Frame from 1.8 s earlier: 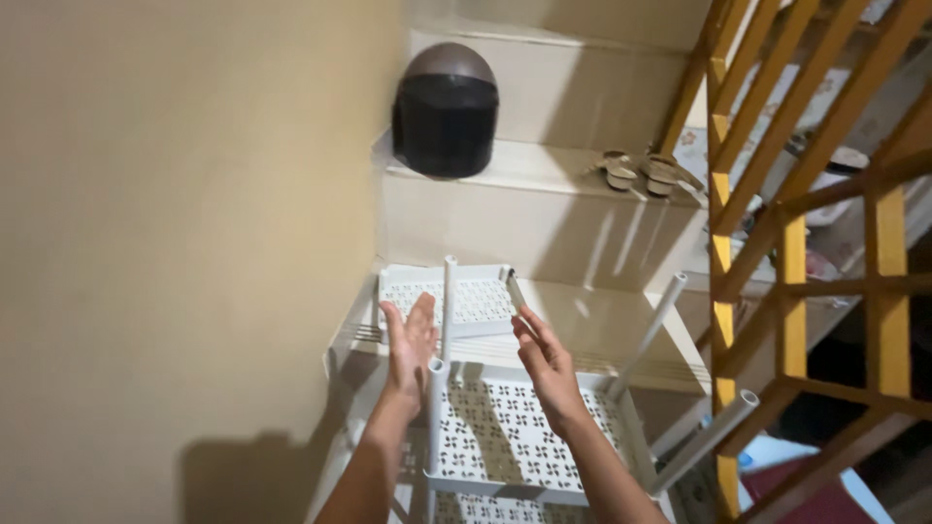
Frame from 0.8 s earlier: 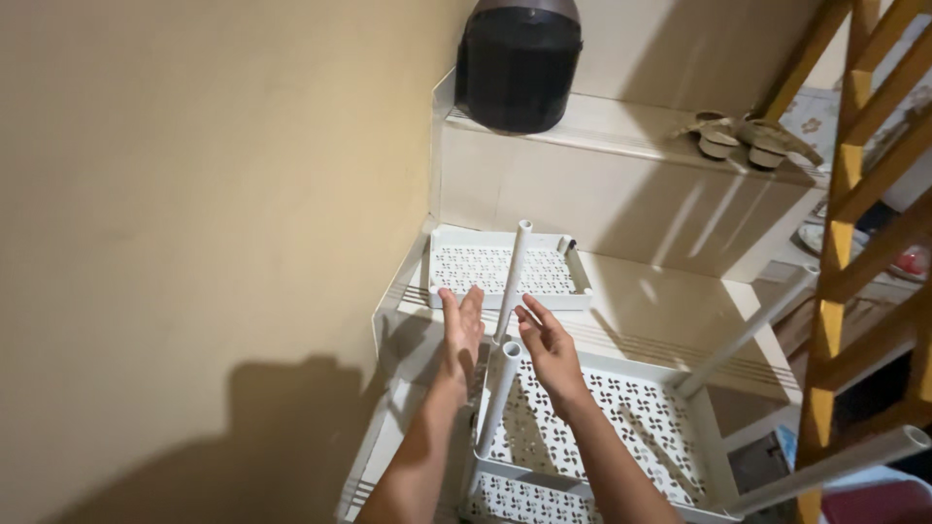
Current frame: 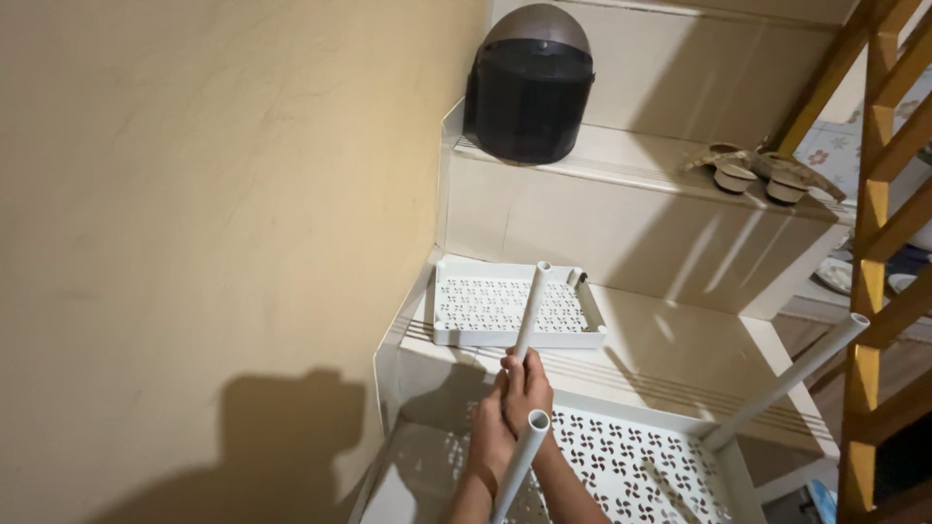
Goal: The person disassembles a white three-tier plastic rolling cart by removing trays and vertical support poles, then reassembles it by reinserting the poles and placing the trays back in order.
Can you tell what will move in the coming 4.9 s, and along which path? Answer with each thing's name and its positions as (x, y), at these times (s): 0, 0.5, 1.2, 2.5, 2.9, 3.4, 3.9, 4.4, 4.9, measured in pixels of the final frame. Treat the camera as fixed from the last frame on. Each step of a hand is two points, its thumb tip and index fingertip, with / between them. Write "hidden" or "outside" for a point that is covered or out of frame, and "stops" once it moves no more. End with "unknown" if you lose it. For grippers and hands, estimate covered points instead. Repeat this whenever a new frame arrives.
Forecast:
left hand: (526, 391)/(514, 367) (511, 419)/(515, 410) (505, 420)/(510, 397) (508, 425)/(501, 399) (499, 428)/(500, 396) (501, 416)/(496, 389) (498, 421)/(496, 399) (503, 421)/(500, 408) (493, 410)/(504, 409)
right hand: (514, 357)/(509, 354) (501, 347)/(507, 373) (492, 335)/(511, 359) (508, 325)/(499, 349) (496, 328)/(504, 359) (486, 327)/(503, 353) (486, 325)/(496, 352) (487, 327)/(493, 352) (493, 335)/(491, 366)

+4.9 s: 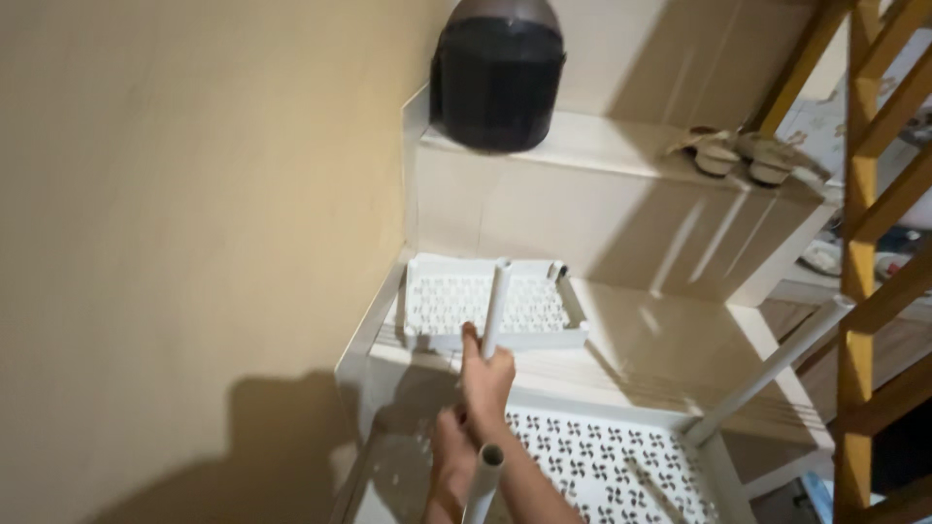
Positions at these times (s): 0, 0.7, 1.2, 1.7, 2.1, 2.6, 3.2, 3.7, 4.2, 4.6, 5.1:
white plastic support pole: (492, 326) (499, 319) (497, 318) (499, 325) (490, 326) (495, 330) (495, 322) (494, 307) (509, 323) (556, 258) (542, 370)
left hand: (473, 409)/(485, 407) (484, 411)/(485, 403) (483, 416)/(476, 408) (483, 414)/(484, 395) (480, 407)/(485, 398) (477, 419)/(482, 403) (480, 415)/(485, 396) (482, 419)/(482, 392) (482, 420)/(480, 405) (485, 408)/(489, 392) (505, 416)/(498, 394)
right hand: (467, 329)/(466, 363) (469, 337)/(473, 358) (463, 333)/(468, 363) (453, 353)/(472, 373) (459, 355)/(472, 367) (452, 357)/(477, 369) (454, 347)/(479, 365) (455, 344)/(482, 364) (478, 313)/(484, 357) (530, 254)/(532, 305) (547, 374)/(525, 371)

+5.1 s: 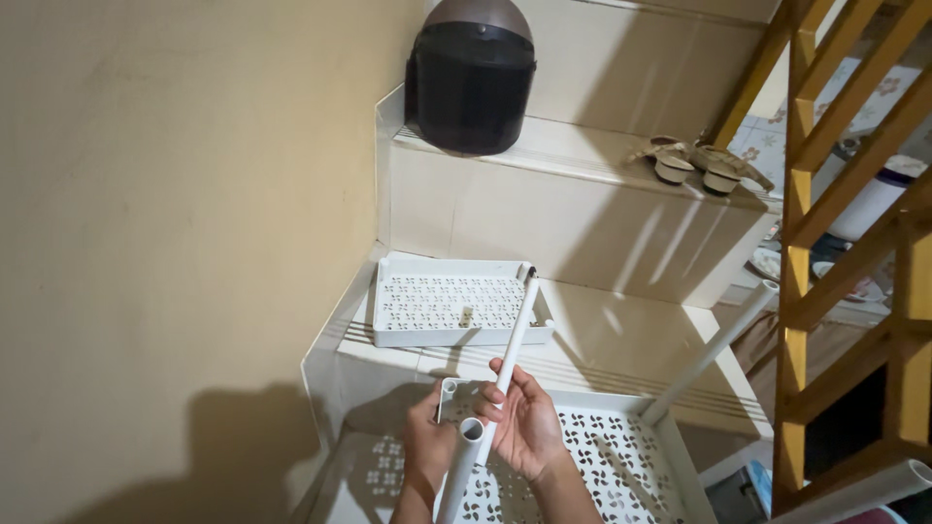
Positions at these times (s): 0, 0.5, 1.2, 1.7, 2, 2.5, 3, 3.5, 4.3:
white plastic support pole: (510, 364) (478, 331) (462, 304) (461, 326) hidden hidden hidden hidden hidden
left hand: (473, 410)/(467, 389) (465, 307)/(457, 292) (420, 300)/(407, 288) (428, 320)/(419, 311) (428, 305)/(402, 292) (387, 394)/(428, 372) (477, 523)/(422, 464) (496, 510)/(446, 458) (470, 415)/(484, 437)
right hand: (514, 368)/(493, 365) (485, 348)/(470, 334) (515, 317)/(504, 309) (509, 322)/(499, 314) (518, 318)/(515, 304) (533, 410)/(515, 386) (492, 478)/(462, 454) (530, 459)/(483, 448) (595, 502)/(551, 493)

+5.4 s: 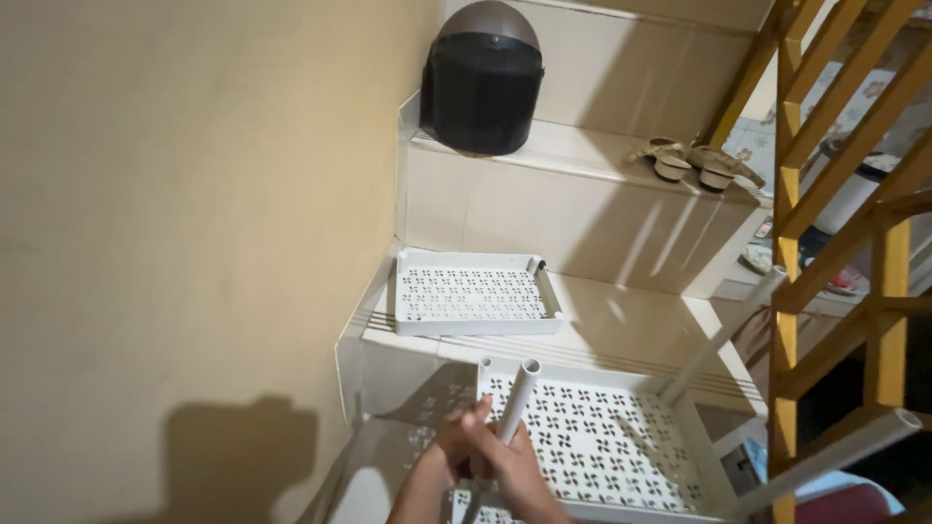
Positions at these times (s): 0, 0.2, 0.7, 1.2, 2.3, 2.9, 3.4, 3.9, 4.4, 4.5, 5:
white plastic support pole: (508, 424) (513, 420) (518, 414) (506, 422) (505, 429) (509, 416) (542, 331) (497, 335) (483, 318) (479, 308) (479, 305)
left hand: (487, 399)/(496, 422) (491, 400)/(500, 422) (492, 396)/(499, 417) (484, 396)/(486, 410) (487, 395)/(494, 413) (486, 397)/(488, 414) (482, 398)/(478, 400) (500, 351)/(508, 339) (440, 300)/(425, 286) (432, 297)/(413, 285) (430, 310)/(413, 301)
right hand: (471, 428)/(461, 441) (471, 422)/(466, 434) (478, 418)/(480, 449) (468, 440)/(473, 463) (473, 424)/(467, 450) (495, 448)/(483, 440) (544, 369)/(507, 373) (520, 387)/(496, 404) (552, 329)/(544, 334) (552, 311)/(547, 316) (539, 314)/(544, 311)

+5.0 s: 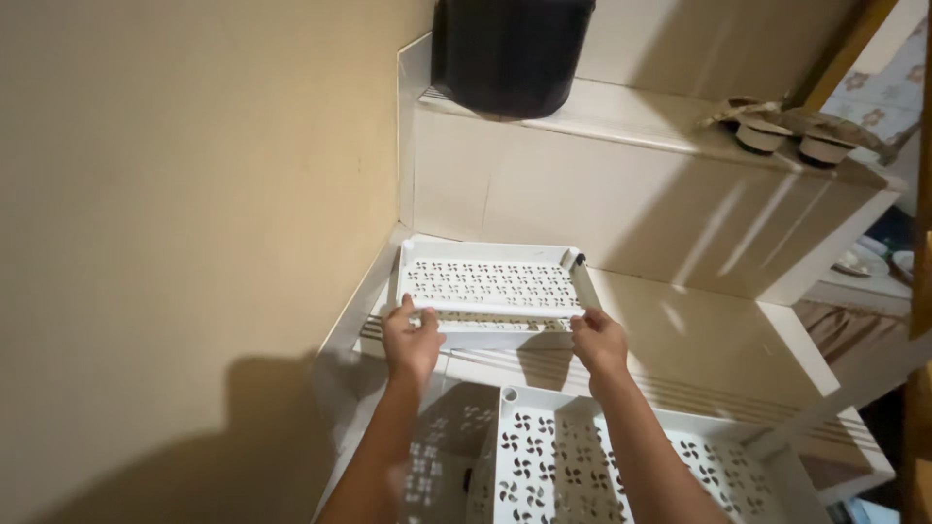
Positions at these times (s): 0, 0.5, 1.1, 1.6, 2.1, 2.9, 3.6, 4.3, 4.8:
left hand: (430, 311)/(410, 298) (444, 327)/(416, 311) (510, 383)/(504, 373) outside outside/(777, 503) (622, 494)/(588, 432) outside outside/(788, 505) (802, 477)/(742, 425)
right hand: (575, 320)/(580, 315) (554, 317)/(565, 313) (597, 359)/(575, 347) outside outside outside/(804, 478) outside outside outside/(866, 418)

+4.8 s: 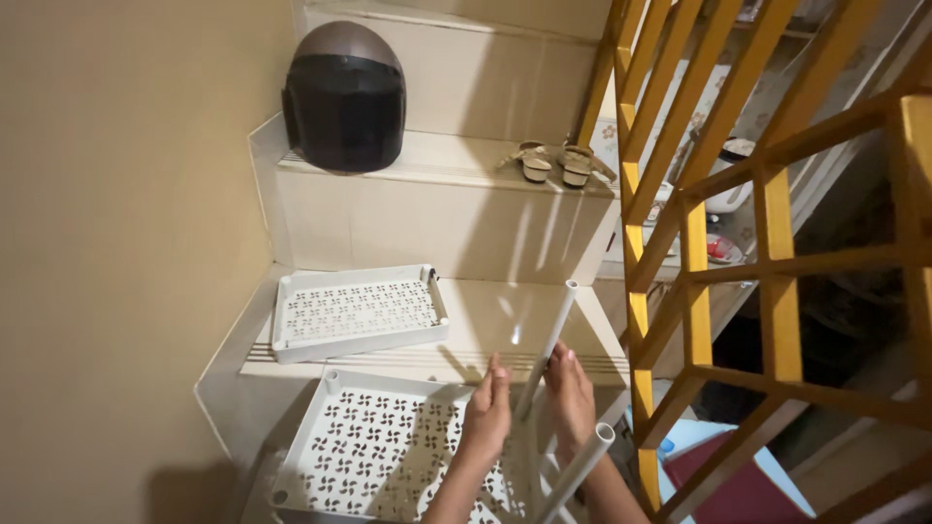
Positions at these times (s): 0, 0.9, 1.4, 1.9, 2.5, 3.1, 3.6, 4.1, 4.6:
white plastic support pole: (546, 351) (549, 340) (549, 344) (542, 337) (542, 324) (565, 299) (543, 225) (434, 281) (328, 302)
left hand: (502, 369)/(494, 353) (530, 428)/(487, 372) (542, 438)/(486, 378) (536, 432)/(486, 377) (530, 420)/(480, 361) (533, 421)/(475, 358) (524, 386)/(470, 349) (381, 248)/(408, 221) (277, 291)/(275, 267)
right hand: (571, 353)/(548, 336) (527, 333)/(537, 354) (508, 363)/(525, 370) (511, 342)/(522, 365) (506, 340)/(515, 359) (536, 309)/(541, 331) (507, 258)/(535, 292) (444, 324)/(494, 348) (423, 315)/(429, 313)

